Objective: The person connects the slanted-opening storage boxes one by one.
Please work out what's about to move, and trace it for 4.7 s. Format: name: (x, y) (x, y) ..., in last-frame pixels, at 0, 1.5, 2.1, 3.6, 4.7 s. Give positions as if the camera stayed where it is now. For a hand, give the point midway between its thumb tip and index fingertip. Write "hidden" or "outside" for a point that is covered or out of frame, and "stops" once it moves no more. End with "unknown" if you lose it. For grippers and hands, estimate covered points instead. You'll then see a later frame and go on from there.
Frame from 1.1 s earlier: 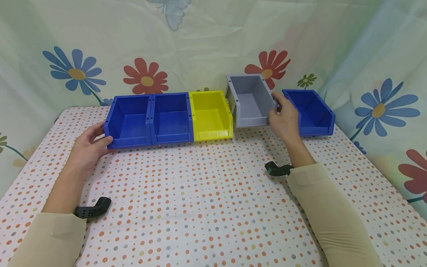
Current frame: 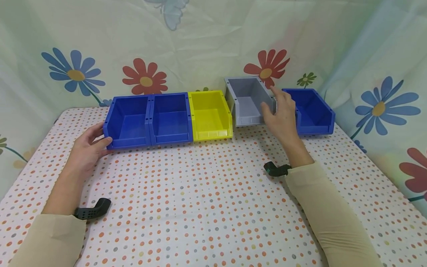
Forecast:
right hand: (276, 95) (239, 110) (239, 112) unknown

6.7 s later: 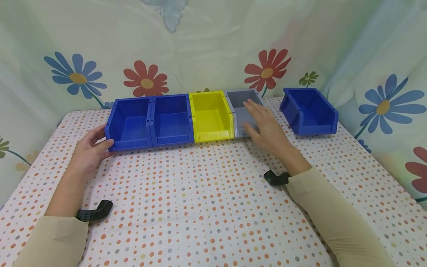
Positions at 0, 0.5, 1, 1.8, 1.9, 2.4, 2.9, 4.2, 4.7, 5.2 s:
blue storage box: (310, 112) (310, 112) (310, 112) (310, 112) (310, 112) (310, 112) (309, 112) (308, 110) (304, 103) (297, 99)
right hand: (253, 113) (274, 104) (295, 100) (326, 99) (329, 99) (343, 103) (344, 108) (341, 111) (338, 103) (329, 99)

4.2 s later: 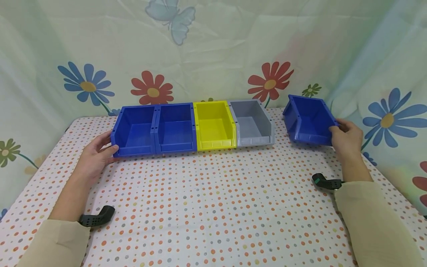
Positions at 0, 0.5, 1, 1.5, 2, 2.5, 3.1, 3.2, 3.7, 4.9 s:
blue storage box: (310, 120) (306, 113) (299, 109) (294, 108) (292, 110) stops
right hand: (344, 121) (340, 114) (332, 110) (326, 108) (325, 108) (325, 105) (327, 103) (325, 102) (309, 100) (284, 113)

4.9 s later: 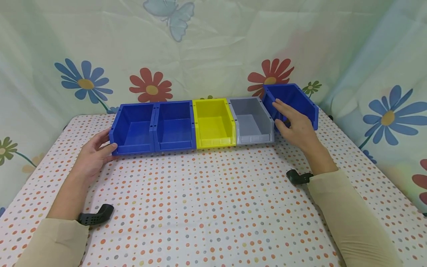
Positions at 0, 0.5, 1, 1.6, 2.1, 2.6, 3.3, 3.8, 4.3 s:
blue storage box: (290, 108) (290, 110) (289, 112) (287, 115) (287, 116) stops
left hand: (124, 134) (124, 135) (124, 134) (124, 135) (124, 135) (124, 135) (124, 135) (121, 132) (123, 123)
right hand: (284, 111) (283, 113) (282, 115) (281, 118) (279, 120) unknown

